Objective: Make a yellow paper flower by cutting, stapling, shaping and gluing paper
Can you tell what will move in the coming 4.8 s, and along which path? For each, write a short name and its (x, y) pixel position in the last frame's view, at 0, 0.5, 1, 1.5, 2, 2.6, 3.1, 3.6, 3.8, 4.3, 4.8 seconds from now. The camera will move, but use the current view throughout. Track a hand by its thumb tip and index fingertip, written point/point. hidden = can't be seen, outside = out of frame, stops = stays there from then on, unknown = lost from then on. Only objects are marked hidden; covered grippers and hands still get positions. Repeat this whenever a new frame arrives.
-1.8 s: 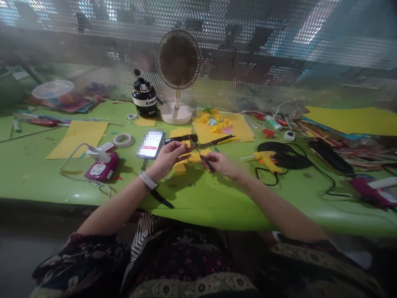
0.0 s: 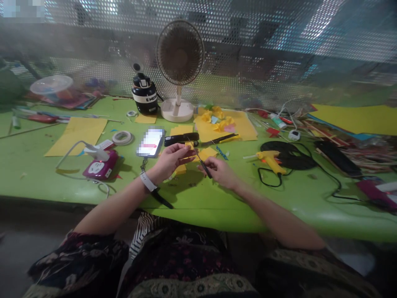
black scissors: (204, 166) (204, 167) (205, 167) (205, 168) (205, 167) (209, 161) (215, 136) (215, 133) (215, 133) stops
small folded yellow paper: (190, 147) (191, 148) (191, 149) (192, 151) (191, 150) (189, 147) (186, 147) (182, 143) stops
left hand: (189, 147)/(186, 150) (190, 148)/(188, 151) (190, 147)/(188, 150) (191, 149)/(189, 153) (190, 148)/(189, 151) (188, 147)/(187, 149) (184, 143)/(186, 146) (185, 142)/(184, 140) (185, 142)/(183, 140) (184, 142)/(181, 133) (183, 144)/(182, 133)
right hand: (195, 168)/(204, 171) (194, 170)/(205, 171) (195, 169)/(206, 172) (195, 169)/(204, 172) (195, 168)/(204, 172) (200, 160)/(208, 165) (211, 139)/(219, 141) (212, 135)/(220, 134) (214, 136)/(220, 136) (189, 148)/(196, 153) (186, 156)/(189, 158)

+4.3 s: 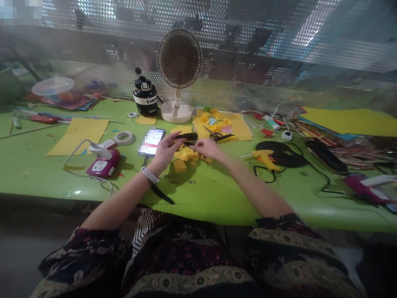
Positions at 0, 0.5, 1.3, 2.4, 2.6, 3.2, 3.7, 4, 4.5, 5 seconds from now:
small folded yellow paper: (180, 141) (181, 142) (182, 143) (189, 143) stops
left hand: (185, 141)/(182, 133) (184, 144)/(182, 133) (185, 142)/(181, 138) (184, 140)/(181, 138) (185, 138)/(183, 140) (190, 143)/(184, 148) stops
right hand: (189, 148)/(196, 153) (186, 156)/(189, 157) (186, 157)/(191, 158) (184, 148)/(189, 142) (185, 147)/(190, 141) (187, 146)/(189, 138) stops

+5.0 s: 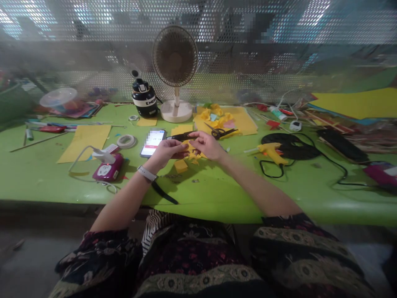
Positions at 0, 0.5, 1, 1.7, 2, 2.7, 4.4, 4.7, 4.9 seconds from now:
small folded yellow paper: (189, 143) (190, 141) (188, 144) (188, 144) (188, 144) (190, 144) (190, 161) (182, 162) (181, 162)
black stapler: (182, 136) (182, 136) (182, 136) (182, 136) (182, 136) (182, 136) (175, 122) (162, 137) (158, 142)
left hand: (190, 146)/(184, 148) (189, 144)/(182, 147) (189, 144)/(181, 148) (190, 146)/(182, 149) (188, 144)/(183, 147) (189, 145)/(184, 147) (164, 142)/(159, 136) (152, 160)/(149, 152) (155, 167)/(153, 159)
right hand: (187, 142)/(188, 137) (187, 147)/(187, 140) (192, 140)/(189, 138) (190, 141)/(190, 137) (189, 142)/(190, 135) (187, 144)/(194, 145) (190, 163)/(195, 166) (183, 165)/(186, 167) (181, 162)/(185, 165)

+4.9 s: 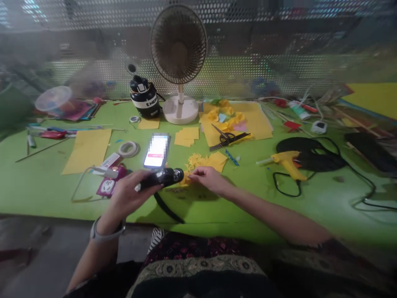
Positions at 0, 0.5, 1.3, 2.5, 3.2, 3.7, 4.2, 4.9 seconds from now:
small folded yellow paper: (187, 176) (204, 162) (204, 175) (203, 172) (199, 178) stops
black stapler: (161, 178) (171, 190) (181, 180) (182, 180) stops
left hand: (159, 186)/(157, 177) (168, 194)/(169, 187) (179, 185)/(175, 179) (180, 185)/(177, 178) (182, 185)/(179, 178) stops
right hand: (186, 177)/(191, 179) (202, 162)/(208, 166) (205, 175)/(210, 180) (203, 173)/(209, 175) (196, 178)/(202, 180) (194, 178)/(199, 181) (196, 178)/(198, 178) (197, 178)/(198, 177)

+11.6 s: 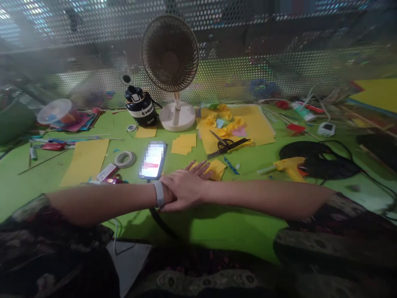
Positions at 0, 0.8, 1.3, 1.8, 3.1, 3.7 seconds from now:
small folded yellow paper: hidden hidden hidden hidden (200, 189) (197, 174)
left hand: (207, 186)/(216, 177) (200, 184)/(215, 178) (207, 186)/(206, 174) (203, 181)/(203, 168) (188, 201)/(186, 190) (195, 178)/(194, 165)
right hand: (160, 212)/(162, 186) (162, 210)/(166, 188) (164, 207)/(163, 187) (173, 204)/(165, 173) (201, 190)/(207, 192) (200, 178)/(205, 181)

